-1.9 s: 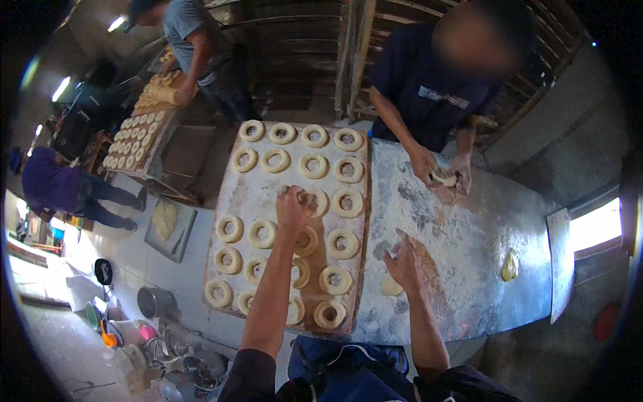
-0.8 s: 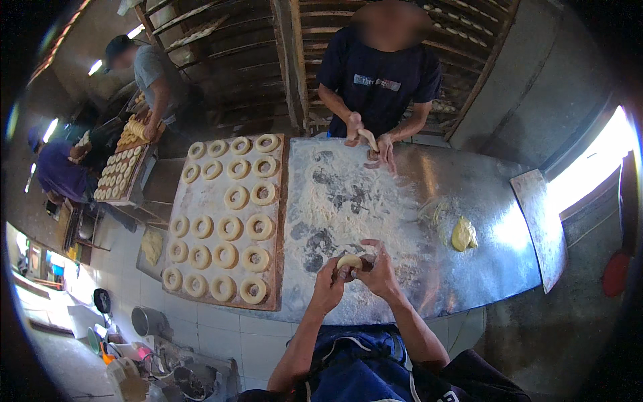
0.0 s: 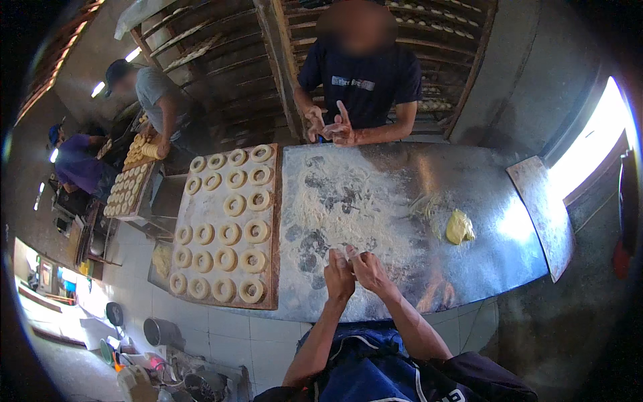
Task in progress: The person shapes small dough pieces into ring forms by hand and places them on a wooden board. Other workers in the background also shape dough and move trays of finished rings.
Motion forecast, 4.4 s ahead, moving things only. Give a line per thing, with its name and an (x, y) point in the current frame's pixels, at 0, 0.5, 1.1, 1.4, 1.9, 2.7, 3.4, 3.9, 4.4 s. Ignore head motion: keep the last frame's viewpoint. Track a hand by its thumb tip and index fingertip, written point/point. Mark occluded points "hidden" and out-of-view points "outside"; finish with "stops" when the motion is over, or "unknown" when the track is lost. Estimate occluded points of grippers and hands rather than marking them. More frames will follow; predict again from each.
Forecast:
round dough piece: (351, 264) (336, 269) (294, 262) (257, 254) (207, 239) (183, 224) (180, 223) stops
left hand: (344, 256)/(343, 256) (328, 258)/(331, 268) (290, 249)/(298, 259) (259, 244)/(272, 248) (217, 235)/(228, 241) (201, 213)/(198, 210) (206, 225)/(196, 214) (220, 338)/(219, 337) (227, 321)/(224, 318)
right hand: (356, 250)/(354, 268) (339, 255)/(346, 275) (310, 249)/(319, 266) (279, 243)/(286, 256) (234, 230)/(242, 239) (227, 216)/(234, 194) (314, 253)/(318, 237) (324, 285)/(317, 276) (288, 297)/(282, 291)

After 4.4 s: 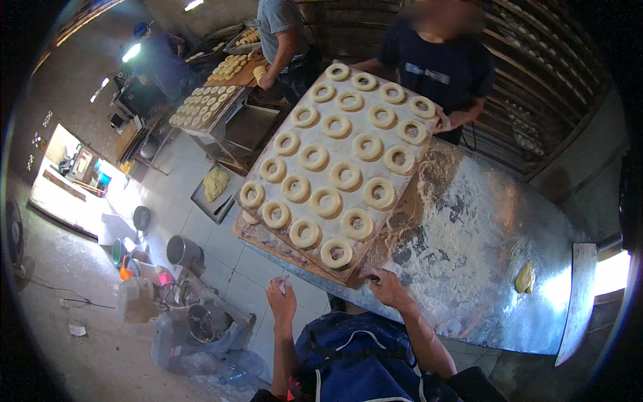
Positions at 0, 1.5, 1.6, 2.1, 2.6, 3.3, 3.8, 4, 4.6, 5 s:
round dough piece: hidden (449, 261) (450, 267) (449, 280) (436, 272) (387, 263) (369, 261) (361, 258) (344, 253) (342, 263)
left hand: (288, 283)/(285, 278) (446, 267)/(443, 260) (447, 272)/(445, 266) (449, 286)/(450, 268) (423, 257)/(423, 266) (379, 246)/(380, 257) (363, 243)/(365, 253) (351, 242)/(358, 253) (334, 246)/(328, 248) (337, 256)/(330, 250)
right hand: (370, 283)/(365, 274) (448, 271)/(459, 264) (448, 275)/(461, 264) (460, 266)/(446, 270) (454, 257)/(432, 268) (398, 250)/(389, 267) (377, 247)/(370, 265) (373, 246)/(367, 265) (346, 268)/(358, 253) (346, 243)/(347, 230)

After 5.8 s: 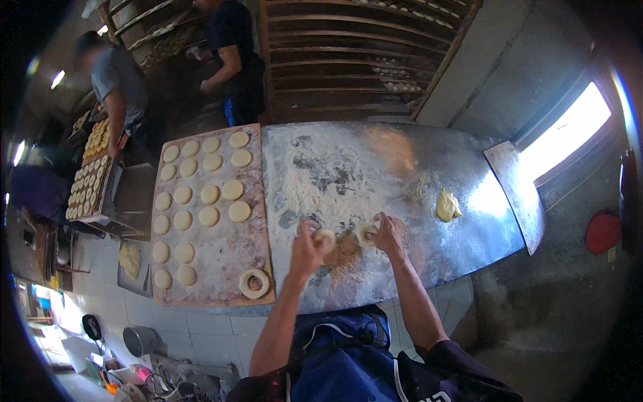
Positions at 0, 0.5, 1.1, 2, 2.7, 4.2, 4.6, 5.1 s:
round dough piece: (325, 254) (325, 254) (325, 254) (325, 254) (325, 254) (322, 252) (338, 253) (373, 260)
round dough piece: (367, 235) (369, 236) (371, 238) (334, 255) (289, 265) (247, 251) stops
round dough piece: (323, 240) hidden hidden (351, 243) stops
left hand: (325, 240)/(316, 228) (369, 238)/(364, 235) (368, 240)/(363, 230) (316, 241)/(326, 251) (269, 251)/(281, 261) (320, 256)/(320, 253) (338, 258)/(338, 251) (373, 265)/(366, 246)
right hand: (372, 231)/(376, 225) (373, 245)/(378, 235) (381, 217)/(369, 223) (337, 239)/(335, 254) (286, 259)/(302, 268) (329, 258)/(333, 244) (346, 259)/(350, 232) (382, 244)/(368, 239)

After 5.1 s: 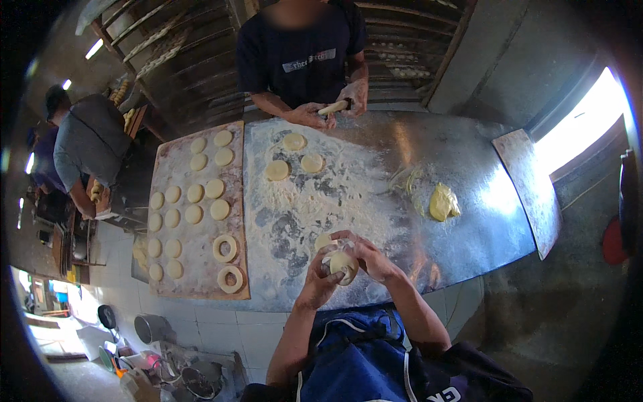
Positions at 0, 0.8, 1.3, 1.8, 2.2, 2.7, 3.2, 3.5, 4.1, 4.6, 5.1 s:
round dough piece: (342, 264) (326, 254) (310, 262) (304, 263) (293, 267) (262, 278) (237, 281) (231, 278) (195, 284) (204, 281) (203, 282)
left hand: (340, 270)/(336, 249) (301, 241)/(316, 244) (289, 250)/(306, 258) (288, 249)/(301, 256) (272, 249)/(289, 259) (242, 261)/(255, 269) (224, 267)/(237, 273) (214, 263)/(227, 268) (181, 283)/(192, 284) (204, 283)/(197, 280) (182, 271)/(175, 270)
right hand: (347, 249)/(335, 242) (332, 236)/(330, 255) (314, 243)/(314, 259) (301, 249)/(308, 267) (293, 252)/(301, 267) (261, 267)/(279, 282) (244, 279)/(250, 275) (231, 268)/(239, 271) (196, 293)/(198, 278) (196, 253)/(190, 237) (176, 257)/(180, 245)

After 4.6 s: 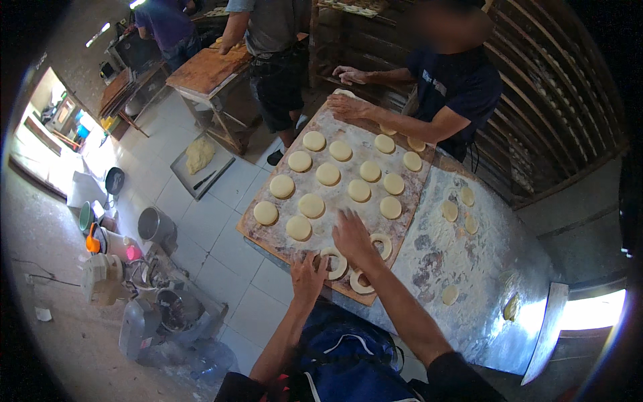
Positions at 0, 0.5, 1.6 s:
round dough piece: (298, 228) (302, 232) (423, 297)
round dough piece: (311, 206) (317, 210) (454, 314)
left hand: (325, 264)/(318, 255) (299, 233)/(292, 226) (453, 318)/(451, 312)
right hand: (337, 229)/(341, 209) (313, 219)/(322, 208) (454, 320)/(465, 310)

